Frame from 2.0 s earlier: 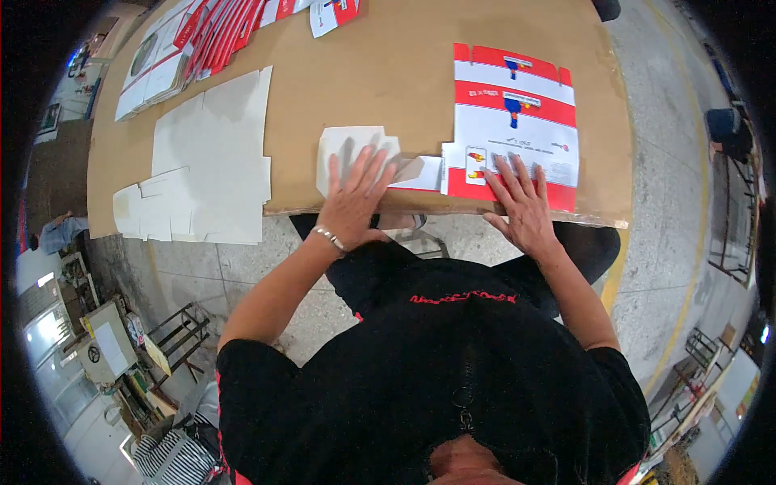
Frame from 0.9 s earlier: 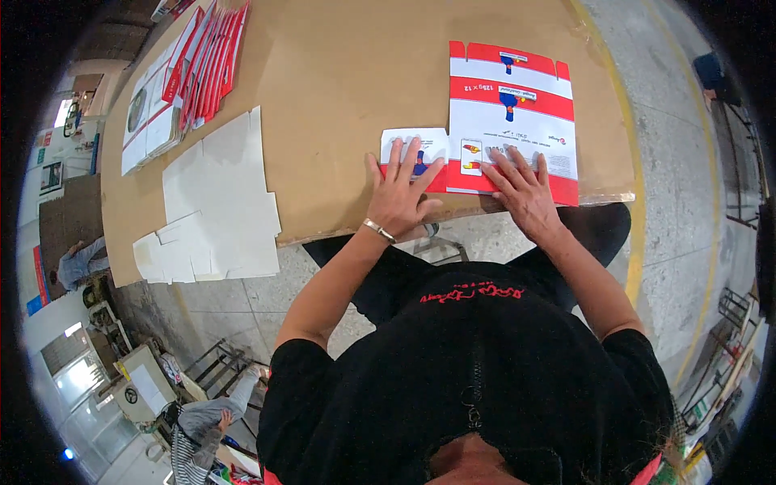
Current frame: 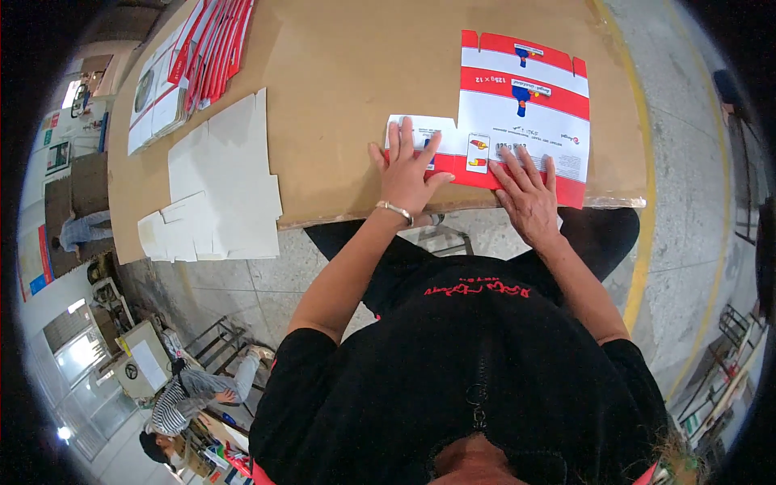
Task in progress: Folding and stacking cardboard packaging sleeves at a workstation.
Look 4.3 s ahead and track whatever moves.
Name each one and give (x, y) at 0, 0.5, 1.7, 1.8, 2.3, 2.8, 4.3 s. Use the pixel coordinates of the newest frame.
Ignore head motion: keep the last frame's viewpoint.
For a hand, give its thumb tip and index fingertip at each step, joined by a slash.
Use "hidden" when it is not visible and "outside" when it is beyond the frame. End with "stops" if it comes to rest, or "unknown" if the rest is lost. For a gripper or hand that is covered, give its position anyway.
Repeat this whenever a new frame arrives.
red and white cardboard sleeve: (512, 131) (497, 135) (236, 35) stops
red and white cardboard sleeve: (221, 184) (221, 184) (366, 161) (413, 156) (473, 129) (456, 103) (412, 99)
left hand: (448, 177)/(437, 133) (480, 187)/(467, 155) (391, 269)/(377, 224) (375, 251)/(364, 204) (374, 184)/(374, 173) (397, 179)/(405, 162) (331, 197)/(339, 187)
right hand: (499, 192)/(494, 162) (507, 222)/(500, 215) (444, 222)/(436, 217) (506, 210)/(490, 206) (564, 202)/(560, 196) (510, 183)/(539, 160) (510, 143)/(492, 115)

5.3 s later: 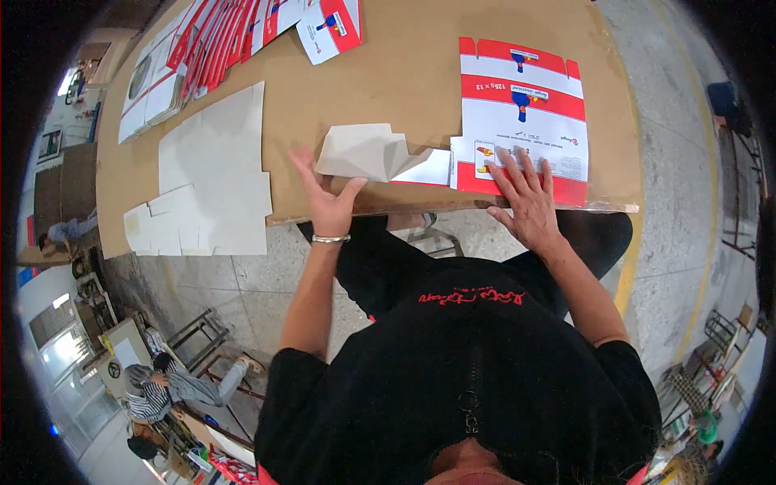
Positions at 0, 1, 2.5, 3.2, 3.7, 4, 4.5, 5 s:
red and white cardboard sleeve: (509, 133) (512, 131) (489, 78) (374, 5) stops
red and white cardboard sleeve: (209, 176) (209, 176) (209, 176) (237, 165) (477, 158) (521, 149) (518, 144) (525, 128)
left hand: (366, 174)/(317, 142) (440, 185)/(444, 149) (375, 193)/(330, 150) (287, 218)/(284, 201) (408, 227)/(417, 190) (439, 199)/(438, 180) (492, 203)/(494, 180) (505, 158)/(508, 143)
right hand: (489, 207)/(493, 163) (493, 196)/(483, 163) (549, 156)/(549, 142) (365, 151)/(331, 110) (560, 216)/(555, 206) (609, 207)/(603, 197) (590, 207)/(604, 183) unknown

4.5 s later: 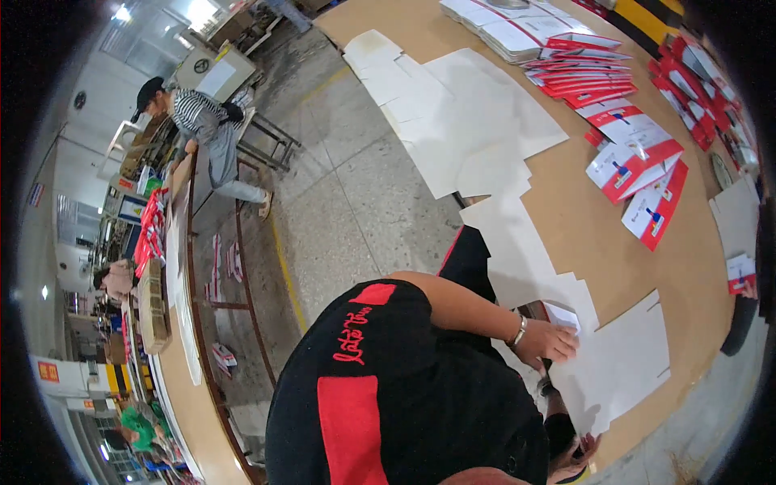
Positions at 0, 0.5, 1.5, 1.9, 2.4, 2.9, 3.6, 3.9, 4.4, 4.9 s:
red and white cardboard sleeve: (600, 361) (610, 360) (617, 324) (616, 332) (614, 316) (604, 338) (604, 327) (609, 332) (611, 346) (613, 339)
left hand: (549, 368)/(567, 359) (582, 358)/(594, 354) (533, 393)/(580, 369) (507, 309)/(529, 304) (552, 303)/(573, 277) (494, 236)/(523, 237) (539, 223)/(540, 204) (543, 244)/(558, 235) (542, 286)/(572, 296) (544, 303)/(572, 296)

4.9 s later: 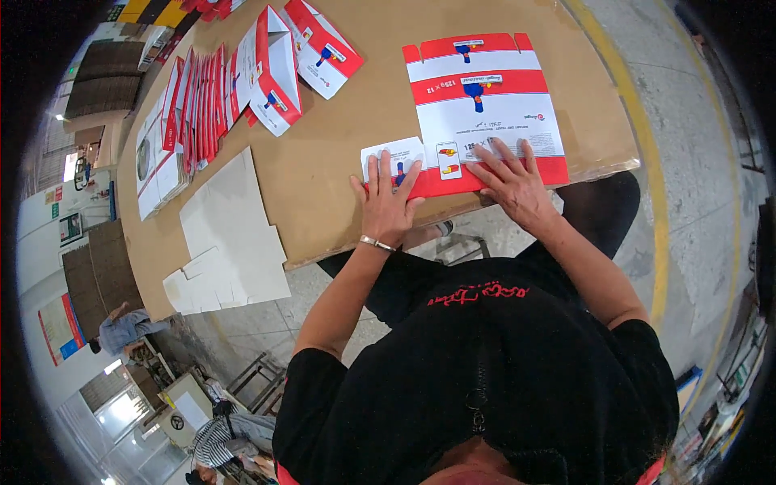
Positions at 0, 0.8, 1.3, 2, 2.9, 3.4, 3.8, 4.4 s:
red and white cardboard sleeve: (477, 124) (475, 120) (475, 121) (503, 121) (355, 49) stops
red and white cardboard sleeve: (230, 240) (230, 240) (230, 240) (230, 240) (239, 249) (427, 190) (492, 162) (501, 134)
left hand: (419, 198)/(416, 165) (420, 194)/(405, 161) (424, 193)/(407, 161) (478, 172)/(445, 141) (294, 276)/(290, 264) (396, 272)/(386, 227) (423, 220)/(427, 198) (472, 201)/(471, 170)

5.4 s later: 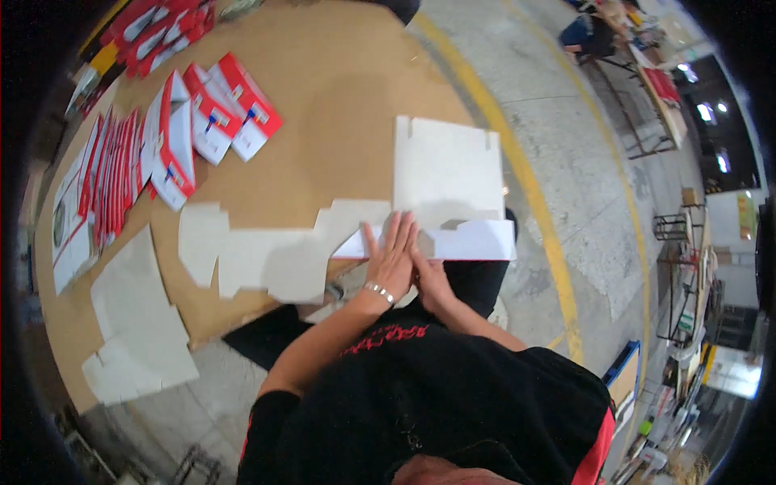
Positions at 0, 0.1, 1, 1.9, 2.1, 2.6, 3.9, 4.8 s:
red and white cardboard sleeve: (436, 204) (442, 195) (351, 170) (361, 190) (360, 188) (363, 187) (369, 184) (371, 177)
left hand: (410, 257)/(411, 224) (409, 273)/(405, 224) (282, 286)/(285, 274) (252, 304)/(245, 273) (258, 281)/(233, 255) (266, 252)/(233, 247) (316, 247)/(311, 215) (325, 215)/(302, 180)
right hand: (410, 250)/(402, 247) (420, 245)/(413, 245) (421, 201)/(410, 180) (379, 265)/(363, 223) (378, 257)/(361, 219) (375, 253)/(361, 221) (371, 245)/(354, 220) (369, 241)/(356, 217)

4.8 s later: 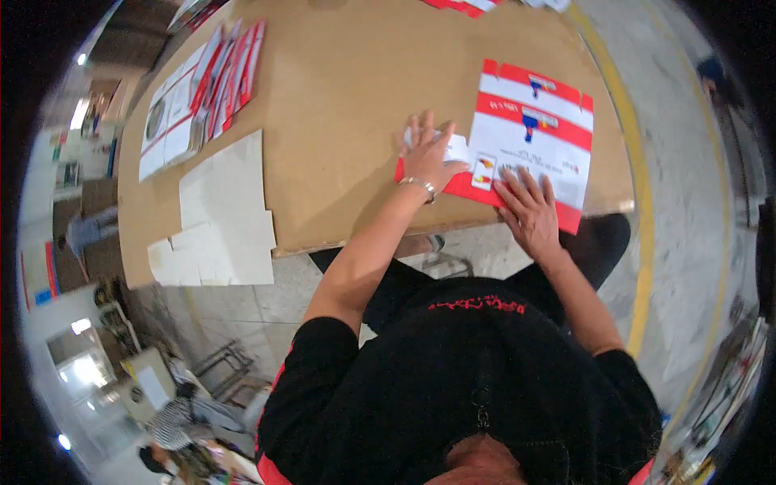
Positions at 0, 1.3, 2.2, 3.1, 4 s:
red and white cardboard sleeve: (519, 148) (335, 34) stops
red and white cardboard sleeve: (221, 218) (256, 208) (527, 169) (595, 165) (518, 133)
left hand: (465, 169)/(450, 127) (316, 247)/(314, 240) (429, 214)/(427, 200) (500, 245)/(514, 197) (413, 191)/(410, 180)
right hand: (503, 210)/(498, 182) (360, 216)/(315, 197) (565, 237)/(585, 218) (546, 217)/(559, 201) (565, 188)/(563, 159)

